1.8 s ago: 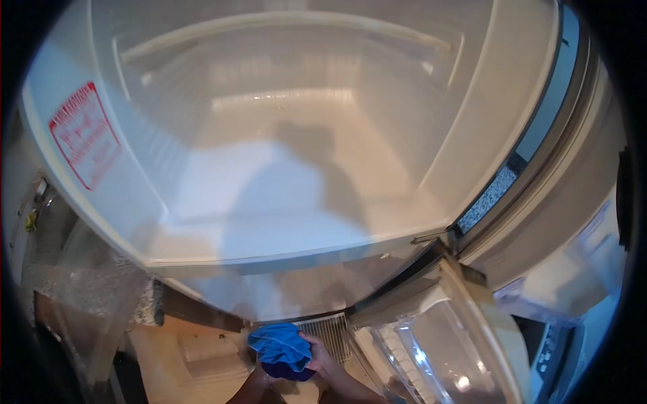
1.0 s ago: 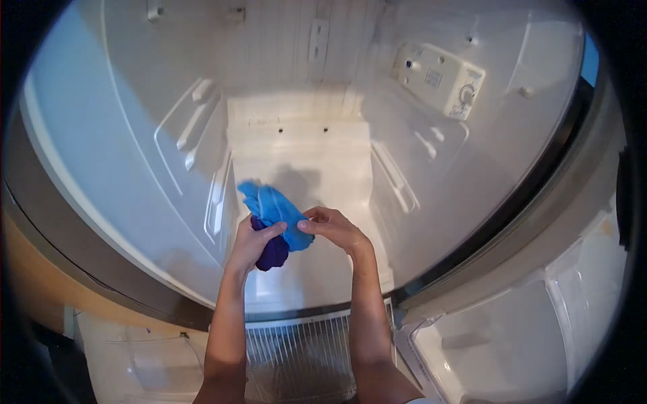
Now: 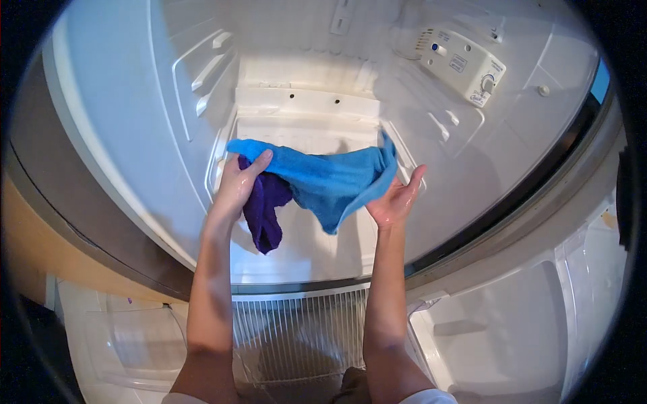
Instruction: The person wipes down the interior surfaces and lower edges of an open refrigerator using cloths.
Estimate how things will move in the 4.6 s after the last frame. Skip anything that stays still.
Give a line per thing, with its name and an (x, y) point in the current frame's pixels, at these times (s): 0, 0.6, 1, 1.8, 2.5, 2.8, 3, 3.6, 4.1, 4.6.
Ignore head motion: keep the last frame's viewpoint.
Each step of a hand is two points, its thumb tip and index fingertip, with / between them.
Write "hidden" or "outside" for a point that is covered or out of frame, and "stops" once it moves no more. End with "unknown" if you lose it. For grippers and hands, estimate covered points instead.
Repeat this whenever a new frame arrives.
blue cloth: (321, 179) (304, 193) (306, 210) (323, 214) (315, 244) stops
purple cloth: (265, 207) (258, 247) (258, 247) (258, 247) (283, 191) (295, 194) (311, 217) (304, 193) (304, 234) (313, 202)
left hand: (268, 147)/(264, 151) (271, 124)/(274, 139) (260, 171)/(251, 164) (275, 179)/(268, 173) (288, 153)/(289, 149) (271, 137)/(291, 124) (295, 187)/(317, 184) (247, 168)/(268, 165) (258, 230)/(273, 237) (247, 192)/(251, 176)
right hand: (420, 163)/(381, 144) (368, 182)/(333, 185) (384, 165)/(383, 152) (395, 178)/(410, 169) (306, 198)/(311, 181) (326, 204)/(308, 178) (353, 148)/(330, 166) (385, 159)/(368, 168) (365, 176)/(361, 182) (377, 177)/(375, 174)

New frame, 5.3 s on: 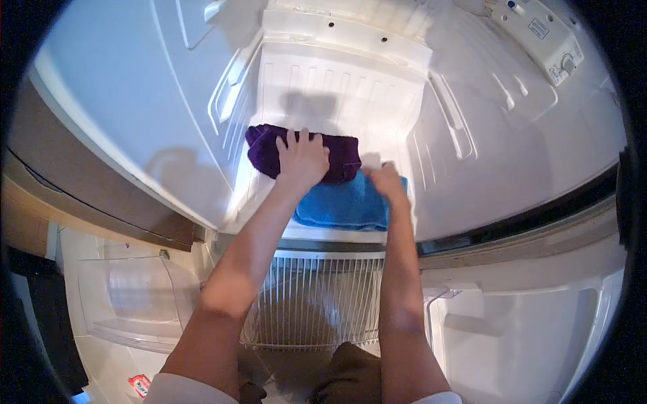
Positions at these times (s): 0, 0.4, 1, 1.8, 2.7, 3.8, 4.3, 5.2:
blue cloth: (349, 202) (347, 196) (350, 190) (349, 191) (369, 59) (386, 33) (410, 37) (369, 60)
purple cloth: (304, 156) (304, 144) (292, 135) (269, 148) (264, 184) stops
left hand: (321, 148)/(313, 134) (320, 144)/(296, 120) (276, 120)/(272, 114) (280, 163)/(279, 160) (285, 205)/(283, 178) stops
right hand: (361, 163)/(382, 165) (346, 175)/(378, 167) (350, 168)/(378, 159) (352, 166)/(382, 158) (354, 59)/(364, 51) (396, 14)/(399, 15) (411, 22)/(414, 16) (365, 68)/(361, 50)

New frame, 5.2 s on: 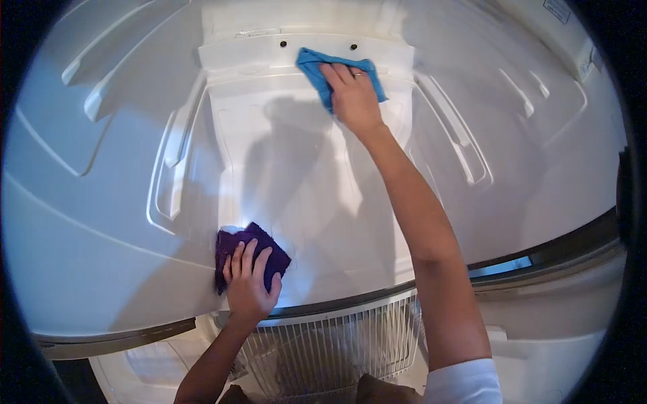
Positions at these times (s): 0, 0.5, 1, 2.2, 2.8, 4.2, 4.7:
blue cloth: (340, 77) (336, 85) (390, 152) (362, 155) (334, 317) (397, 257) (429, 181)
purple cloth: (251, 257) (251, 257) (251, 258) (250, 255) (258, 280) (250, 276) (250, 277)
right hand: (336, 89)/(327, 67) (345, 109)/(331, 89) (384, 152)/(394, 131) (354, 165)/(350, 149) (343, 303)/(328, 296) (389, 261)/(402, 243) (407, 188)/(409, 178)

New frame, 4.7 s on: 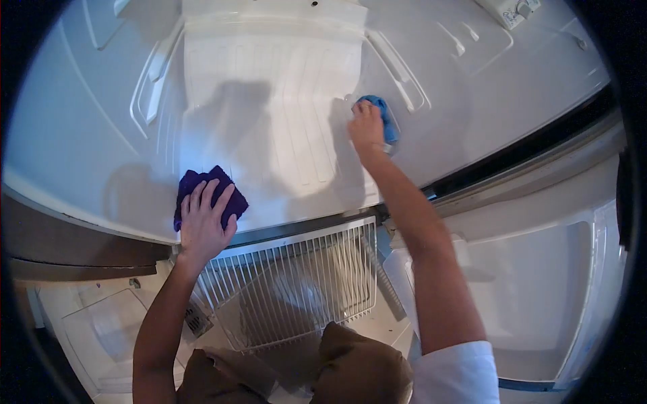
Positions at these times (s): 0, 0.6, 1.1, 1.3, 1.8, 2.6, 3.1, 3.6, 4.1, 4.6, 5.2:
blue cloth: (378, 118) (383, 169) (376, 90) (380, 111) (314, 101) (260, 98) (264, 138) (206, 108) (208, 210) (274, 153) (277, 221)
purple cloth: (210, 199) (209, 198) (208, 198) (208, 198) (209, 196) (209, 194) (208, 197) (208, 210) (214, 271) (203, 188) (203, 193)
left hand: (229, 214)/(229, 183) (229, 215)/(227, 184) (228, 215)/(227, 183) (228, 215)/(226, 184) (230, 215)/(229, 182) (230, 213)/(229, 180) (229, 213)/(228, 184) (228, 221)/(224, 203) (228, 281)/(228, 265) (217, 204)/(219, 182) (216, 184)/(215, 171)
right hand: (358, 124)/(360, 115) (367, 172)/(371, 169) (374, 118)/(378, 101) (371, 127)/(377, 118) (300, 108)/(302, 95) (249, 110)/(249, 101) (260, 126)/(257, 128) (199, 121)/(193, 109) (214, 218)/(200, 209) (273, 140)/(267, 132) (291, 217)/(274, 206)

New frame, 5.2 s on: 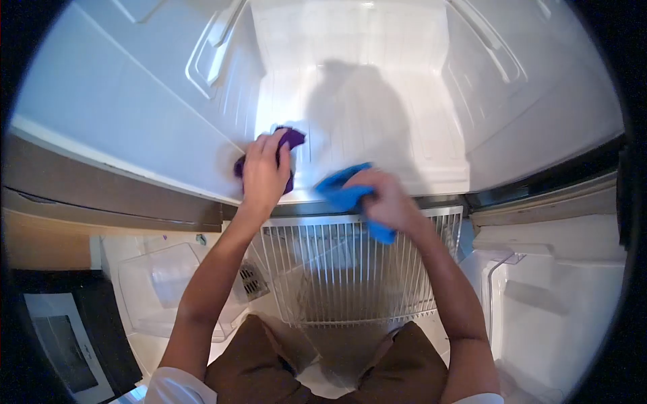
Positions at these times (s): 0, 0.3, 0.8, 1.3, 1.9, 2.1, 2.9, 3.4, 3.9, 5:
blue cloth: (352, 195) (399, 160) (300, 183) (253, 182) (289, 199) (294, 162) (301, 179) (392, 151) (329, 163) (336, 157)
purple cloth: (273, 157) (343, 225) (268, 280) (237, 262) (272, 272) (287, 260) (267, 236) (299, 206) (283, 258) (280, 167)
left hand: (288, 149)/(288, 135) (354, 244)/(368, 227) (281, 294)/(291, 279) (230, 252)/(231, 238) (272, 263)/(273, 253) (288, 258)/(289, 250) (271, 235)/(272, 225) (307, 221)/(320, 203) (280, 252)/(288, 237) (291, 174)/(285, 138)
right hand: (368, 193)/(350, 178) (401, 158)/(398, 137) (305, 216)/(294, 211) (252, 213)/(239, 208) (295, 216)/(286, 215) (293, 172)/(283, 162) (285, 186)/(284, 177) (389, 121)/(389, 124) (321, 180)/(320, 172) (334, 177)/(332, 166)

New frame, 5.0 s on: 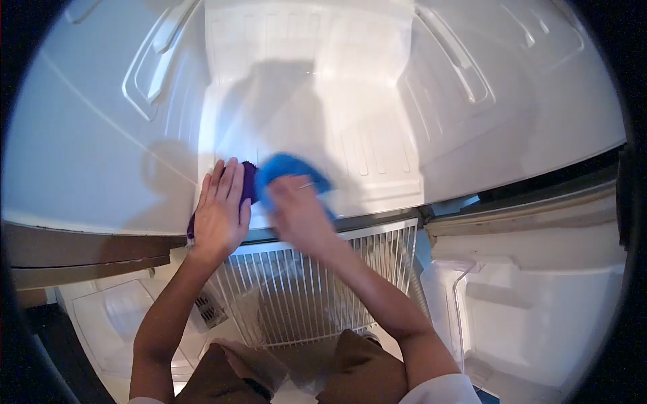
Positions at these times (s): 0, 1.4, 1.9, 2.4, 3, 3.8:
blue cloth: (289, 180) (382, 97) (347, 88) (383, 101) (381, 153) (391, 120)
purple cloth: (228, 193) (235, 182) (236, 181) (240, 174) stops
left hand: (241, 199)/(232, 160) (238, 196)/(227, 154) (241, 192)/(227, 154) (244, 184)/(233, 147) stops
right hand: (288, 201)/(285, 190) (372, 92)/(375, 79) (340, 88)/(339, 77) (387, 93)/(389, 81) (377, 156)/(376, 147) (385, 121)/(389, 113)

